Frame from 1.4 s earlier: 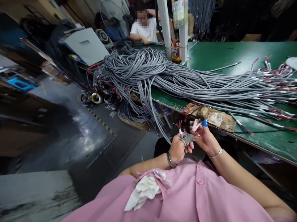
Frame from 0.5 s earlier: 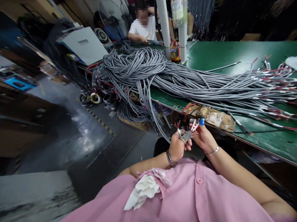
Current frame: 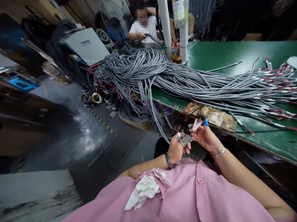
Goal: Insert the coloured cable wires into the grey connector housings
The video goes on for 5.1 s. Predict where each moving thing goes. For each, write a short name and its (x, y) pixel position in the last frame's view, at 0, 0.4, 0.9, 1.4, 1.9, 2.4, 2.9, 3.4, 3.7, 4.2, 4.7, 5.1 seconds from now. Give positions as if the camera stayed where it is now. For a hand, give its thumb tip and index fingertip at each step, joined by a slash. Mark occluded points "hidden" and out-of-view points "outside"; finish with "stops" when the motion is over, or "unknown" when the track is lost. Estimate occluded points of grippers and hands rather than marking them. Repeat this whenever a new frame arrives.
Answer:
grey cable with coloured wire ends: (182, 138) (187, 142) (182, 139) (181, 138) (180, 137) (183, 136) (185, 136) (183, 138) (183, 139) (181, 138) stops
left hand: (189, 136)/(188, 141) (196, 144)/(193, 149) (190, 137)/(190, 143) (190, 138)/(191, 143) (188, 135)/(187, 141) (193, 135)/(192, 141) (195, 135)/(194, 140) (192, 138)/(190, 143) (191, 137)/(189, 143) (188, 136)/(189, 143) (188, 137)/(190, 143) (187, 136)/(189, 141)
right hand: (204, 121)/(194, 128) (192, 137)/(192, 139) (197, 139)/(195, 138) (192, 135)/(193, 137) (196, 136)/(196, 138) (204, 120)/(196, 128) (205, 118)/(194, 125) (207, 119)/(195, 126) (197, 133)/(195, 137) (196, 137)/(195, 138) (194, 139)/(194, 140) (195, 139)/(195, 140)

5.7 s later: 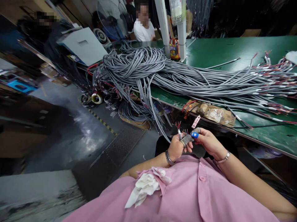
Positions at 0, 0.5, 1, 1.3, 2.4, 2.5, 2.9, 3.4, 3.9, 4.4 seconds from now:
left hand: (191, 136)/(191, 142) (190, 135)/(190, 141) (187, 133)/(187, 138) (186, 132)/(187, 136) (190, 135)/(189, 142) (189, 134)/(189, 141) (189, 134)/(189, 141) (191, 132)/(192, 137) stops
right hand: (193, 135)/(194, 136) (192, 133)/(194, 136) (192, 133)/(193, 136) (194, 132)/(194, 135) (192, 134)/(193, 135) (192, 134)/(193, 135) (192, 132)/(194, 134) (200, 119)/(196, 125) (199, 120)/(195, 126) (202, 115)/(194, 121)

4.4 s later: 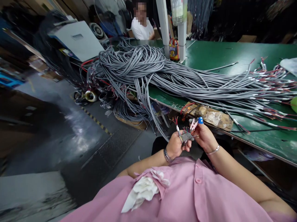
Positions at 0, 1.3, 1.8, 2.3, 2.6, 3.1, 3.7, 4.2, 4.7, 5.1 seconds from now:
grey cable with coloured wire ends: (181, 136) (181, 137) (184, 142) (182, 140) (180, 139) (179, 138) (181, 137) stops
left hand: (190, 134)/(190, 139) (188, 135)/(188, 141) (194, 143)/(191, 148) (190, 139)/(190, 145) (188, 138)/(188, 143) (187, 137)/(187, 142) (189, 135)/(189, 139) (191, 134)/(190, 139) (189, 137)/(189, 141) (190, 134)/(189, 139)
right hand: (201, 118)/(193, 124) (203, 119)/(193, 125) (190, 137)/(190, 138) (191, 136)/(193, 139) (196, 131)/(195, 136) (191, 137)/(191, 138) (199, 123)/(194, 128) (201, 119)/(193, 123) (201, 121)/(193, 125) (200, 121)/(194, 126)

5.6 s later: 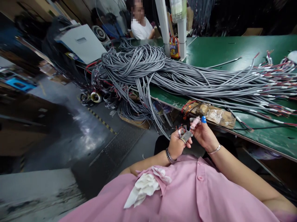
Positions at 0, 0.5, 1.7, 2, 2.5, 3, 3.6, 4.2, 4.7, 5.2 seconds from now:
grey cable with coloured wire ends: (182, 135) (181, 135) (179, 135) (182, 137) (191, 152) (187, 152) (183, 146) (185, 144) stops
left hand: (191, 134)/(189, 139) (189, 132)/(189, 138) (186, 133)/(186, 138) (188, 135)/(192, 136) (199, 154)/(197, 157) (196, 153)/(192, 154) (191, 147)/(191, 150) (193, 145)/(191, 147) (193, 143)/(191, 145) (196, 145)/(193, 149)
right hand: (203, 118)/(194, 121) (201, 120)/(194, 123) (204, 122)/(197, 125) (201, 134)/(198, 132) (202, 153)/(198, 143) (194, 149)/(193, 147) (192, 141)/(189, 139) (192, 141)/(193, 141) stops

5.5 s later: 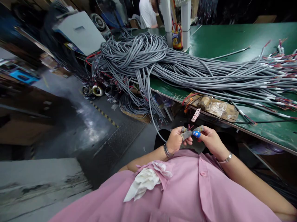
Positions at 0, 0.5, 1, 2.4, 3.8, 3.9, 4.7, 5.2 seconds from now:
grey cable with coloured wire ends: (185, 133) (185, 135) (184, 135) (183, 133) (184, 127) stops
left hand: (192, 132)/(189, 136) (192, 135)/(189, 139) (191, 134)/(189, 138) (189, 132)/(187, 137) (192, 128)/(188, 129) stops
right hand: (194, 133)/(195, 134) (193, 133)/(191, 130) (192, 131)/(192, 132) (192, 129)/(192, 130) (204, 109)/(194, 117) (204, 109)/(194, 117) (204, 109)/(194, 116) (207, 108)/(194, 115)

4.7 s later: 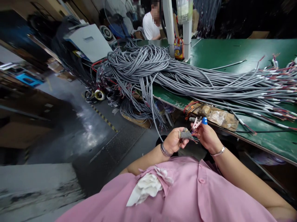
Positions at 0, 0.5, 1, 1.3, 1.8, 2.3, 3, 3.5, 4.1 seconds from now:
grey cable with coloured wire ends: (184, 134) (185, 134) (185, 135) (185, 134) (184, 137) (184, 134) (183, 136) (189, 144) (188, 142)
left hand: (190, 135)/(188, 136) (191, 136)/(189, 137) (190, 134)/(189, 136) (190, 133)/(189, 135) (190, 136)/(188, 139) (190, 132)/(188, 136) (189, 136)/(187, 139) (198, 147)/(193, 152) (196, 143)/(193, 149)
right hand: (205, 118)/(195, 125) (207, 117)/(195, 123) (202, 120)/(196, 125) (203, 119)/(194, 124) (205, 118)/(195, 123) (205, 119)/(195, 124) (206, 119)/(195, 126) (192, 141)/(195, 142) (195, 140)/(196, 142)

